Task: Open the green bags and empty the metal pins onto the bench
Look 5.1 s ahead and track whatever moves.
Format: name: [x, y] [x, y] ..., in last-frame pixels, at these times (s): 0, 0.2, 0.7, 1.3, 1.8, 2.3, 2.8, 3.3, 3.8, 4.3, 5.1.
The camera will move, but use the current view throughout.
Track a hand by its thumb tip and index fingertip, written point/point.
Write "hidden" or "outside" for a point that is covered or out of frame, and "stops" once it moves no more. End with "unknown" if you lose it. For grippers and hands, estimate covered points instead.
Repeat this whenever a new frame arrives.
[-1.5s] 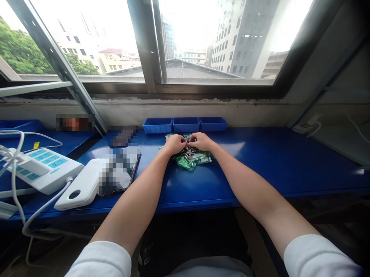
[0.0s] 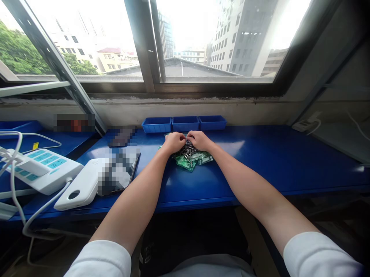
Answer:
left hand: [185, 140]/[186, 141] [186, 139]/[188, 138] [186, 133]/[187, 135] [185, 131]/[185, 139] [181, 131]/[183, 132] [182, 133]/[183, 134] [185, 141]/[185, 142] [185, 141]/[186, 142] [187, 137]/[189, 132] [186, 133]/[187, 136] [180, 132]/[180, 131]
right hand: [188, 138]/[187, 140] [188, 136]/[187, 138] [188, 132]/[189, 132] [189, 131]/[190, 131] [199, 131]/[203, 121] [201, 133]/[208, 121] [187, 142]/[188, 141] [187, 143]/[188, 142] [187, 134]/[189, 133] [187, 136]/[189, 135] [193, 134]/[195, 123]

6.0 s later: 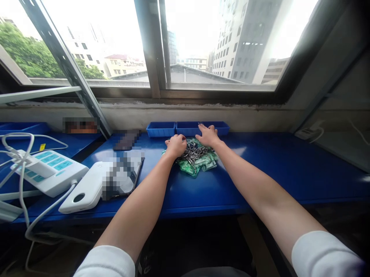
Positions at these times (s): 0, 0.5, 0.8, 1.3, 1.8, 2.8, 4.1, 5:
small green plastic bag: hidden hidden hidden hidden hidden [191, 141] [191, 141] [191, 133]
left hand: [185, 140]/[186, 140] [184, 141]/[185, 141] [181, 139]/[182, 139] [181, 139]/[181, 137] [168, 135]/[162, 127] [170, 135]/[166, 127] [186, 141]/[183, 135] [191, 137]/[190, 128]
right hand: [196, 135]/[199, 125] [199, 133]/[197, 131] [202, 130]/[200, 132] [201, 132]/[199, 132] [211, 131]/[216, 126] [201, 130]/[205, 126] [203, 137]/[200, 138] [196, 134]/[196, 129]

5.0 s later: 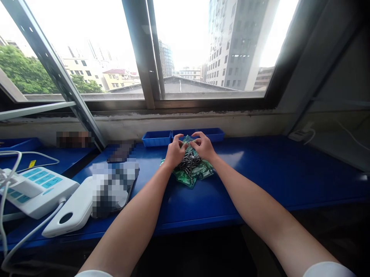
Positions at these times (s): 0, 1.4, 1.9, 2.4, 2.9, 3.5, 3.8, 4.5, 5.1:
small green plastic bag: [186, 142] [162, 137] [162, 137] [162, 137] [162, 137] [162, 137] hidden hidden hidden
small green plastic bag: hidden [183, 150] [188, 149] [188, 146] [189, 143] [188, 143] [169, 136] [164, 136] [161, 136]
left hand: [186, 145]/[185, 137] [177, 145]/[176, 143] [184, 151]/[185, 148] [185, 145]/[187, 139] [187, 145]/[187, 143] [186, 142]/[181, 138] [167, 135]/[165, 133] [164, 139]/[161, 137] [185, 153]/[178, 152]
right hand: [191, 142]/[191, 137] [187, 152]/[189, 148] [186, 153]/[189, 148] [188, 149]/[189, 147] [189, 146]/[189, 144] [190, 143]/[190, 139] [191, 143]/[191, 140] [192, 146]/[191, 144] [192, 148]/[191, 146]

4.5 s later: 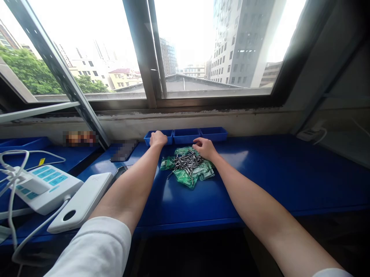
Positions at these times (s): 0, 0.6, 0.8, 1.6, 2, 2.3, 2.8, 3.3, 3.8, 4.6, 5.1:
small green plastic bag: [182, 151] [182, 151] [186, 150] [191, 149] [192, 147] [189, 144] [175, 135] [147, 123] [152, 128] [161, 136] [161, 136]
left hand: [165, 138]/[163, 136] [186, 153]/[179, 151] [186, 153]/[182, 152] [184, 148]/[187, 150] [188, 148]/[191, 145] [189, 146]/[189, 143] [172, 133]/[166, 130] [146, 127]/[144, 123] [159, 125]/[161, 129] [173, 147]/[174, 147] [174, 148]/[175, 148]
right hand: [194, 146]/[193, 143] [194, 147]/[193, 145] [193, 149]/[193, 147] [191, 152]/[189, 148] [197, 143]/[191, 142] [192, 145]/[191, 144] [189, 144]/[191, 148] [191, 146]/[191, 149] [192, 147]/[192, 147] [197, 142]/[199, 143] [182, 152]/[193, 146]

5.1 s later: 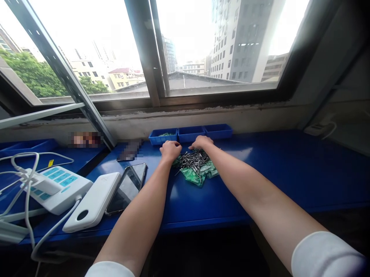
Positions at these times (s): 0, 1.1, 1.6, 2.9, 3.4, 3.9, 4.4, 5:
small green plastic bag: [195, 148] [193, 139] [191, 137] hidden [169, 134] stops
left hand: [179, 147]/[180, 146] [191, 143]/[190, 140] [190, 140]/[186, 133] [171, 126]/[170, 126] [182, 145]/[182, 146] [188, 148]/[186, 149] [199, 149]/[196, 146] [194, 143]/[191, 137]
right hand: [188, 150]/[198, 144] [195, 141]/[196, 138] [194, 142]/[195, 139] [200, 143]/[200, 140] [199, 148]/[200, 150] [199, 146]/[199, 148] [196, 135]/[195, 137] [196, 142]/[192, 140]

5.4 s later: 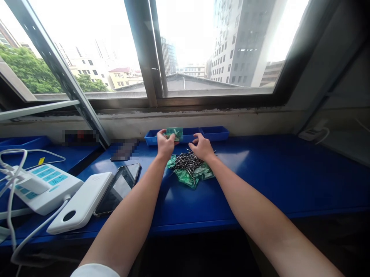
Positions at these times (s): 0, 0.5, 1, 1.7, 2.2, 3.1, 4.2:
small green plastic bag: [174, 134] [157, 127] [160, 130] [165, 134] stops
left hand: [174, 134]/[166, 130] [155, 127]/[151, 123] unknown
right hand: [190, 145]/[193, 137] [194, 146]/[197, 139] [193, 148]/[194, 145] [197, 148]/[200, 144] [192, 151]/[193, 151] [194, 152]/[192, 154] [183, 152]/[189, 155]

